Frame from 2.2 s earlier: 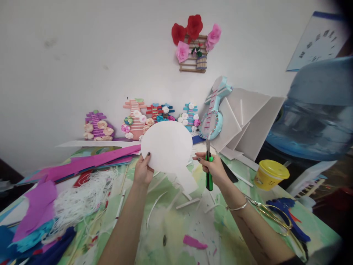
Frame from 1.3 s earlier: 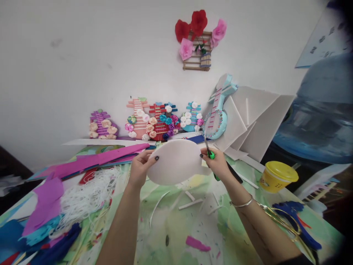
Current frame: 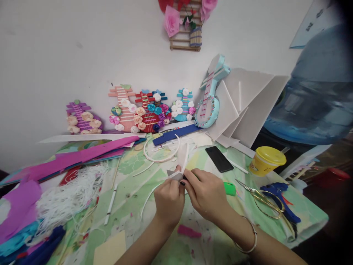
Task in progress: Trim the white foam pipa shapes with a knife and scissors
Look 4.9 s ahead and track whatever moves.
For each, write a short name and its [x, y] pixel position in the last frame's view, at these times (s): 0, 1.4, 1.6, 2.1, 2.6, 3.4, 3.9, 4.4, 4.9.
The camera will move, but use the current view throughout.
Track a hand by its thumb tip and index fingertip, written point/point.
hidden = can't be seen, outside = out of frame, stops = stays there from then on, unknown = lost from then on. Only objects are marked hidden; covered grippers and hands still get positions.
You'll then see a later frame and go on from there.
white foam pipa shape: [183, 158] [177, 168] [176, 168] [178, 169] [177, 170] [177, 170] [179, 171] [177, 172] [178, 173]
green utility knife: [208, 184] [211, 192] [212, 193] [211, 192] [210, 194] [211, 194] [212, 194] [212, 197] [211, 201]
left hand: [180, 180]/[182, 185] [176, 194]/[180, 182] [177, 195]/[181, 184] [178, 199]/[180, 189] [178, 194]/[176, 186] [178, 196]/[179, 191] [181, 199]/[182, 193] [177, 201]/[178, 192] [183, 202]/[183, 199]
right hand: [186, 181]/[184, 176] [187, 189]/[183, 176] [187, 190]/[184, 176] [190, 189]/[185, 178] [188, 192]/[183, 178] [190, 192]/[185, 180] [192, 191]/[187, 179] [190, 194]/[185, 181] [191, 203]/[185, 186]

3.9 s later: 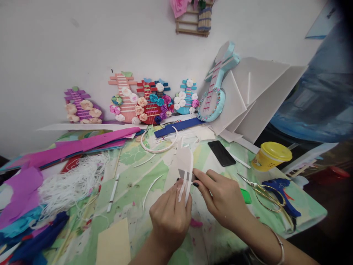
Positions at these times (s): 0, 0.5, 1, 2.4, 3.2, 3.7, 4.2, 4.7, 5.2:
white foam pipa shape: [184, 163] [182, 164] [183, 165] [181, 168] [178, 170] [179, 169] [179, 171] stops
green utility knife: [218, 187] [218, 190] [217, 194] [218, 192] [218, 194] [218, 191] [218, 194] [214, 199] [217, 196]
left hand: [186, 191]/[187, 186] [182, 192]/[183, 184] [188, 194]/[188, 191] [187, 198]/[186, 188] [183, 195]/[182, 190] [182, 200]/[183, 191] [184, 213]/[185, 196] [183, 203]/[182, 197] [184, 211]/[185, 195]
right hand: [197, 184]/[191, 171] [195, 186]/[189, 174] [196, 195]/[190, 178] [200, 192]/[192, 175] [197, 195]/[189, 175] [199, 192]/[191, 174] [199, 194]/[190, 175] [193, 200]/[184, 180] [198, 197]/[188, 178]

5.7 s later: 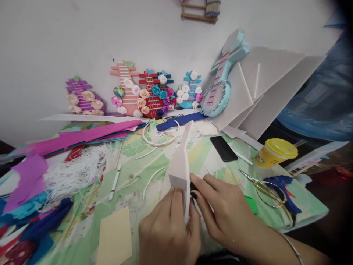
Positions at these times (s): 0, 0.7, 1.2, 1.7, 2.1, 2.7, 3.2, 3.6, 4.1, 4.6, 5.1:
white foam pipa shape: [179, 169] [179, 173] [180, 174] [180, 175] [178, 175] [178, 173] [179, 175] stops
green utility knife: [218, 195] [219, 202] [221, 199] [220, 200] [222, 198] [219, 200] [220, 201] [222, 203] [222, 203] [222, 201] [222, 200]
left hand: [186, 203]/[184, 192] [184, 210]/[182, 200] [185, 211]/[182, 201] [185, 213]/[185, 200] [184, 215]/[183, 198] [184, 205]/[182, 198] [182, 207]/[180, 200] [184, 215]/[187, 204] [183, 216]/[187, 204] [184, 215]/[189, 202] [182, 213]/[188, 199]
right hand: [197, 196]/[186, 175] [197, 206]/[185, 182] [199, 202]/[189, 181] [199, 203]/[188, 184] [202, 199]/[191, 177] [198, 203]/[187, 181] [200, 205]/[188, 185] [201, 204]/[190, 186] [202, 204]/[190, 185] [202, 202]/[191, 183] [201, 201]/[191, 180]

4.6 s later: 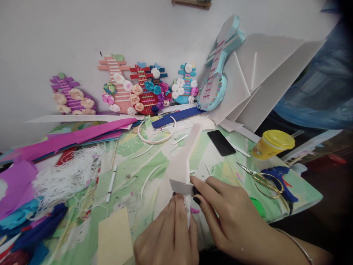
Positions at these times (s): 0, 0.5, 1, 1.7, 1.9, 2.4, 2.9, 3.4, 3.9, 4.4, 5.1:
white foam pipa shape: [179, 174] [178, 175] [178, 174] [175, 172] [178, 168] [165, 172] [172, 167] [172, 170] [176, 169] [180, 162] [181, 162]
green utility knife: [222, 198] [222, 197] [222, 196] [217, 199] [220, 192] [217, 164] [213, 168] [212, 168] [215, 167] [217, 166] [218, 167]
left hand: [184, 215]/[188, 201] [181, 213]/[186, 199] [182, 214]/[187, 199] [174, 198]/[174, 193] [177, 199]/[177, 190] [147, 175]/[150, 167] [144, 153]/[147, 148] [150, 145]/[149, 151] [154, 145]/[153, 151] [146, 142]/[145, 144] [161, 140]/[159, 138]
right hand: [201, 201]/[189, 181] [200, 199]/[189, 178] [201, 198]/[190, 177] [198, 204]/[186, 185] [200, 196]/[190, 182] [207, 166]/[205, 157] [197, 159]/[201, 158] [197, 160]/[201, 160] [201, 160]/[205, 161] [205, 157]/[208, 157] [207, 159]/[210, 158]

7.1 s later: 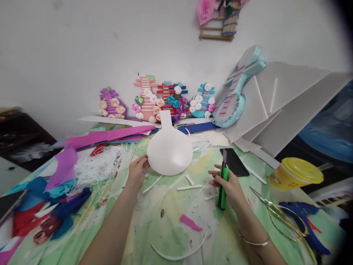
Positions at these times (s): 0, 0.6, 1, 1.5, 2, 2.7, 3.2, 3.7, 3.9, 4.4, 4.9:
white foam pipa shape: [170, 149] [169, 149] [168, 151] [170, 151] [164, 194] [164, 208] [164, 210] [165, 212] [165, 212] [170, 201] [172, 186]
green utility knife: [223, 183] [208, 180] [203, 173] stops
gold scissors: [279, 213] [279, 213] [273, 209] [276, 213] [250, 201] [204, 180] [204, 180] [201, 179] [200, 178] [210, 166] [214, 188]
left hand: [148, 158]/[148, 155] [146, 158]/[146, 154] [152, 161]/[149, 155] [154, 152]/[151, 148] [156, 149]/[160, 150] [168, 165]/[174, 167] [168, 166]/[174, 168] [171, 172]/[174, 172] [171, 173]/[173, 172] [166, 165]/[167, 167] [152, 149]/[153, 149]
right hand: [214, 175]/[215, 166] [213, 181]/[210, 169] [277, 210]/[271, 205] [278, 215]/[277, 214] unknown

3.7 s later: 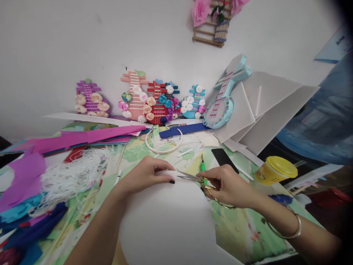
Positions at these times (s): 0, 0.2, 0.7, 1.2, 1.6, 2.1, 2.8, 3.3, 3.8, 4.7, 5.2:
white foam pipa shape: [170, 224] [170, 223] [175, 210] [174, 192] [177, 171] [176, 158] [159, 166] [156, 165] [157, 165] [156, 165] [155, 170]
gold scissors: [206, 183] [205, 182] [212, 169] [220, 191] [236, 162] [215, 152] [192, 151] stops
left hand: [173, 178]/[176, 177] [174, 179]/[174, 178] [168, 170]/[168, 172] [150, 153]/[151, 153] [144, 147]/[143, 146] [189, 177]/[194, 175] [147, 146]/[147, 143] [147, 147]/[147, 144] [147, 147]/[147, 143] [144, 145]/[144, 142] [142, 146]/[144, 142]
right hand: [206, 188]/[202, 188] [204, 187]/[202, 188] [209, 177]/[207, 178] [214, 197]/[217, 197] [224, 165]/[225, 166] [201, 153]/[206, 155] [181, 157]/[188, 154] [181, 162]/[186, 149] [183, 161]/[189, 155] [192, 157]/[189, 140] [194, 155]/[187, 146]

